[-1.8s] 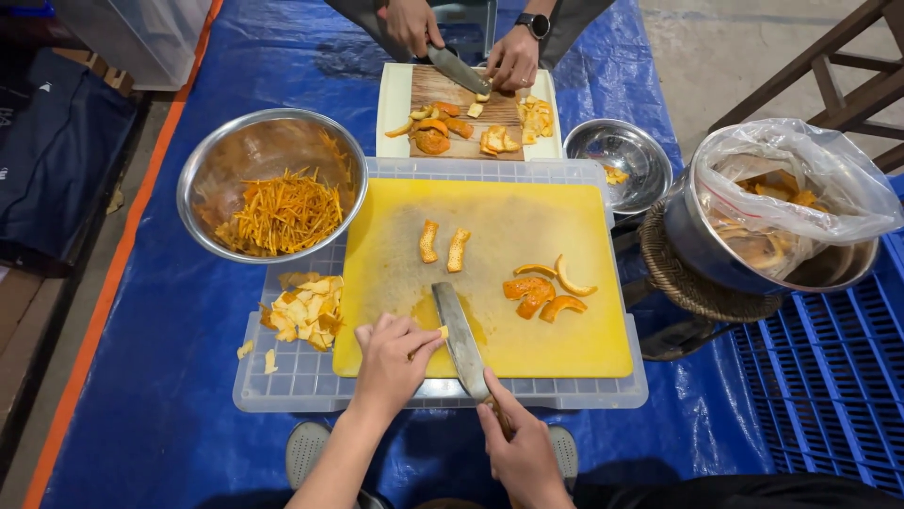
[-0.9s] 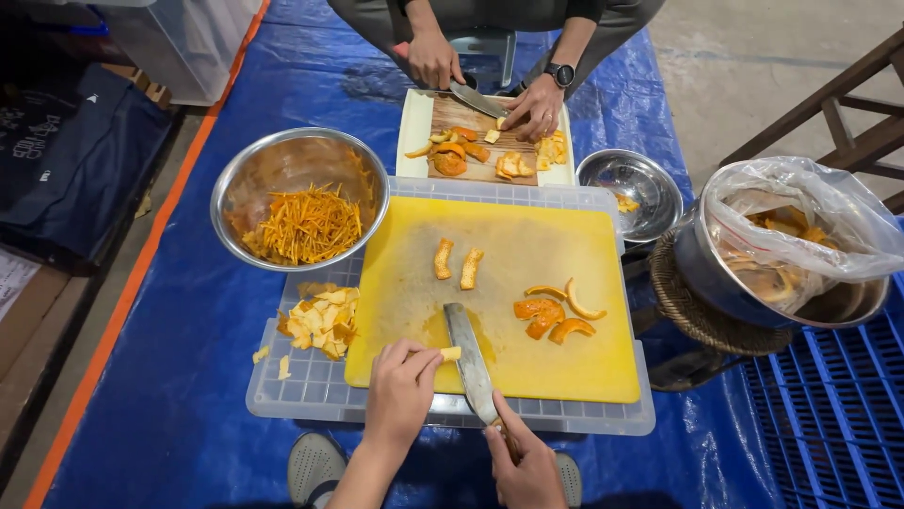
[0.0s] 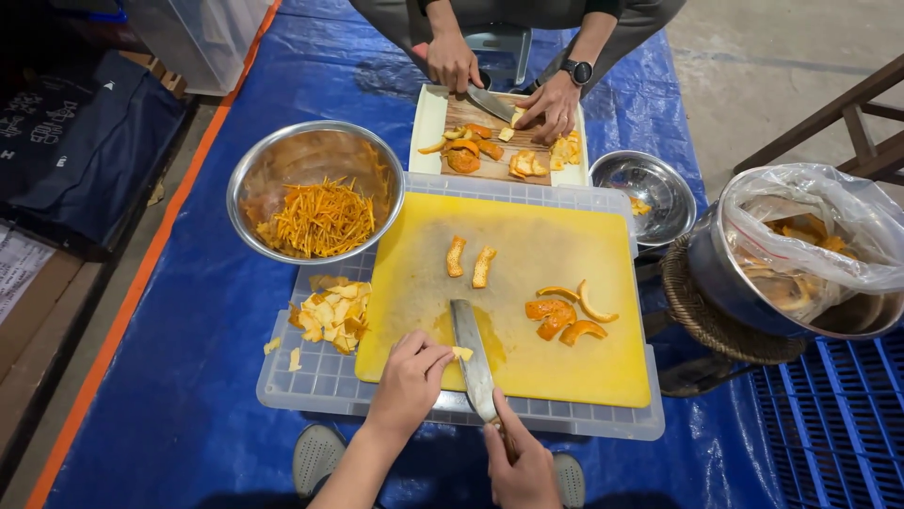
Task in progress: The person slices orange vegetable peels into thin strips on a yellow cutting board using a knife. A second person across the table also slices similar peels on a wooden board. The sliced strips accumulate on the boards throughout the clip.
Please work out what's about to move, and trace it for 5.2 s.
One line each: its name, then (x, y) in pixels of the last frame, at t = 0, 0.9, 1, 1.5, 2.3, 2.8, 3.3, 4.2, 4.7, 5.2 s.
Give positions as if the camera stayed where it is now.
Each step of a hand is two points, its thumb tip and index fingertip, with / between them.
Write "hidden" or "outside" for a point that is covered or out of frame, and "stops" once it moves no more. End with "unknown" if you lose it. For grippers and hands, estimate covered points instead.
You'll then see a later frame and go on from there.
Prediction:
kitchen knife with wooden handle: (476, 369) (467, 359) (468, 360) (480, 373) (469, 366) (467, 362) (466, 361) (458, 355) (457, 363) (455, 355)
left hand: (452, 356)/(454, 354) (432, 361)/(434, 355) (435, 358)/(437, 352) (447, 354)/(447, 345) (441, 355)/(438, 348) (434, 355)/(440, 355) stops
right hand: (489, 429)/(494, 386) (482, 416)/(486, 376) (483, 417)/(486, 376) (499, 435)/(503, 394) (484, 424)/(490, 381) (482, 421)/(488, 378) (477, 420)/(486, 379) (468, 414)/(475, 372) (466, 422)/(476, 380) (464, 412)/(473, 373)

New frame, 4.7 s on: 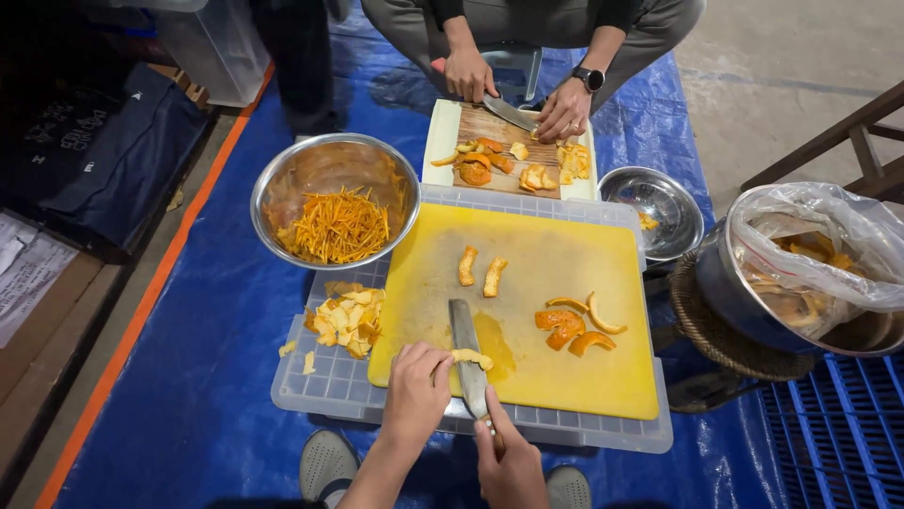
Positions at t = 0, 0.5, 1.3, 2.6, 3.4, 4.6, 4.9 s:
kitchen knife with wooden handle: (470, 368) (468, 359) (467, 364) (466, 365) (619, 325) (508, 373) (518, 374)
orange peel strip: hidden hidden hidden (466, 358) (474, 317) (465, 297) (465, 297)
orange peel strip: (557, 320) (557, 320) (557, 320) (557, 320) (557, 320) (472, 359) (477, 356)
left hand: (446, 358)/(451, 361) (444, 358)/(451, 362) (468, 364)/(467, 345) (400, 354)/(406, 350) (473, 325)/(465, 330) (473, 387)/(486, 359) (487, 389)/(493, 355)
right hand: (479, 426)/(488, 386) (477, 416)/(485, 378) (475, 424)/(487, 385) (479, 426)/(486, 383) (611, 395)/(632, 356) (516, 436)/(529, 397) (524, 436)/(540, 401)

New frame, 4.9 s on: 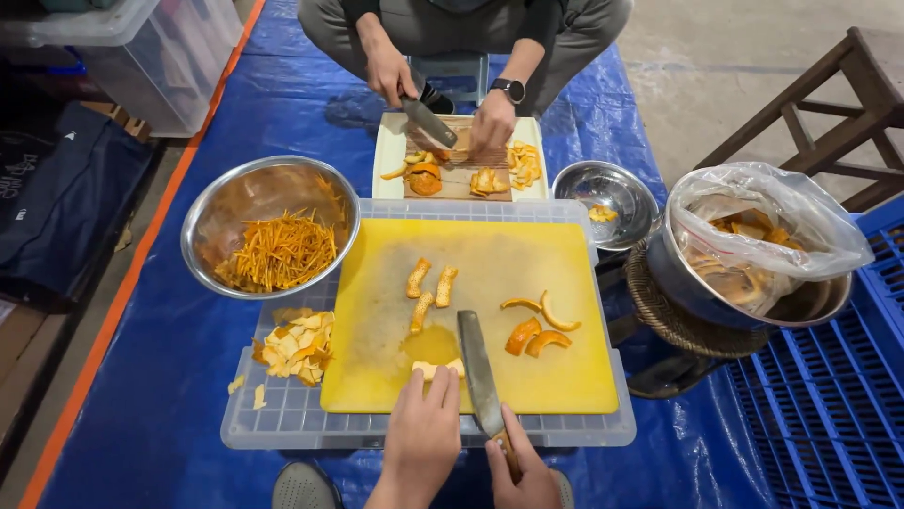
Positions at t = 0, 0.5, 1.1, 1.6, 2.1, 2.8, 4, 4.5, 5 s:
kitchen knife with wooden handle: (482, 382) (482, 384) (480, 384) (481, 382) (478, 378) (474, 377) (468, 376) (463, 381) (460, 386)
left hand: (450, 401)/(453, 366) (451, 401)/(454, 365) (454, 403)/(456, 368) (455, 402)/(456, 369) (455, 399)/(454, 368) (454, 398)/(453, 366) (439, 377)/(439, 363) stops
right hand: (491, 443)/(505, 406) (491, 444)/(503, 405) (490, 443)/(502, 404) (490, 441)/(502, 402) (487, 437)/(498, 397) (481, 437)/(490, 398) (476, 435)/(486, 396) (473, 443)/(485, 403) (469, 449)/(480, 407)

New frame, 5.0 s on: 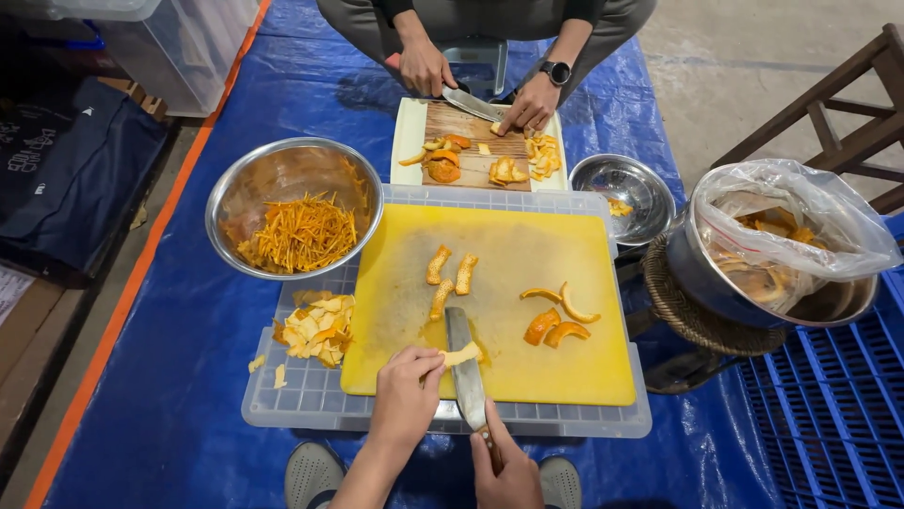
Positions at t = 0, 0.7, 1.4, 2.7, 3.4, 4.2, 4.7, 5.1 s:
kitchen knife with wooden handle: (469, 376) (463, 371) (461, 378) (455, 376) (455, 384) (484, 403) (481, 397) (486, 388)
orange peel strip: (455, 359) (451, 357) (444, 363) (435, 360) (429, 358) (427, 349) (426, 343) (441, 341)
pale pith strip: (460, 355) (460, 353) (454, 355) (441, 347) (430, 348) (436, 370) (422, 367) (394, 362)
left hand: (442, 365)/(446, 353) (438, 364)/(445, 353) (436, 371)/(436, 356) (433, 371)/(435, 369) (431, 373)/(434, 370) (437, 380)/(438, 367) (424, 383)/(434, 381) (400, 380)/(411, 381)
right hand: (477, 438)/(489, 397) (471, 431)/(485, 389) (472, 440)/(484, 399) (463, 436)/(476, 394) (473, 446)/(481, 401) (528, 455)/(512, 406) (525, 449)/(519, 405) (528, 444)/(523, 403)

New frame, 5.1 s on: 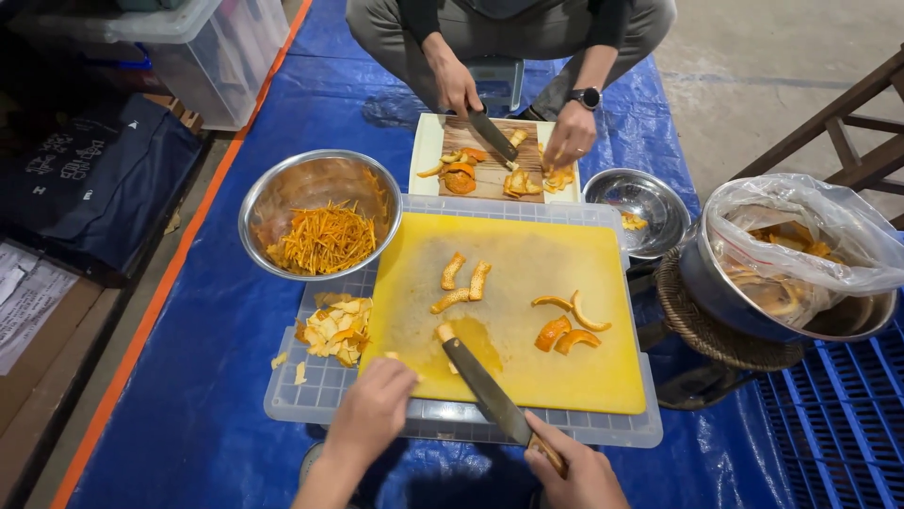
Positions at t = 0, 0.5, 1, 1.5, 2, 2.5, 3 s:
kitchen knife with wooden handle: (492, 396) (529, 361) (591, 341) (651, 336) (536, 362) (499, 374) (498, 381)
orange peel strip: (449, 344) (449, 344) (453, 338) (448, 280) stops
curved orange peel strip: (552, 300) (552, 300) (552, 300) (545, 298) (462, 349) (458, 338) (464, 350)
left hand: (408, 385)/(418, 385) (394, 354)/(400, 337) (454, 310)/(462, 305) (535, 305)/(533, 301) (444, 351)/(446, 351) (459, 360)/(459, 349) (464, 359)/(469, 354)
right hand: (532, 453)/(528, 412) (554, 433)/(562, 391) (605, 421)/(620, 381) (648, 408)/(673, 376) (547, 432)/(558, 388) (512, 438)/(523, 398) (512, 441)/(523, 404)

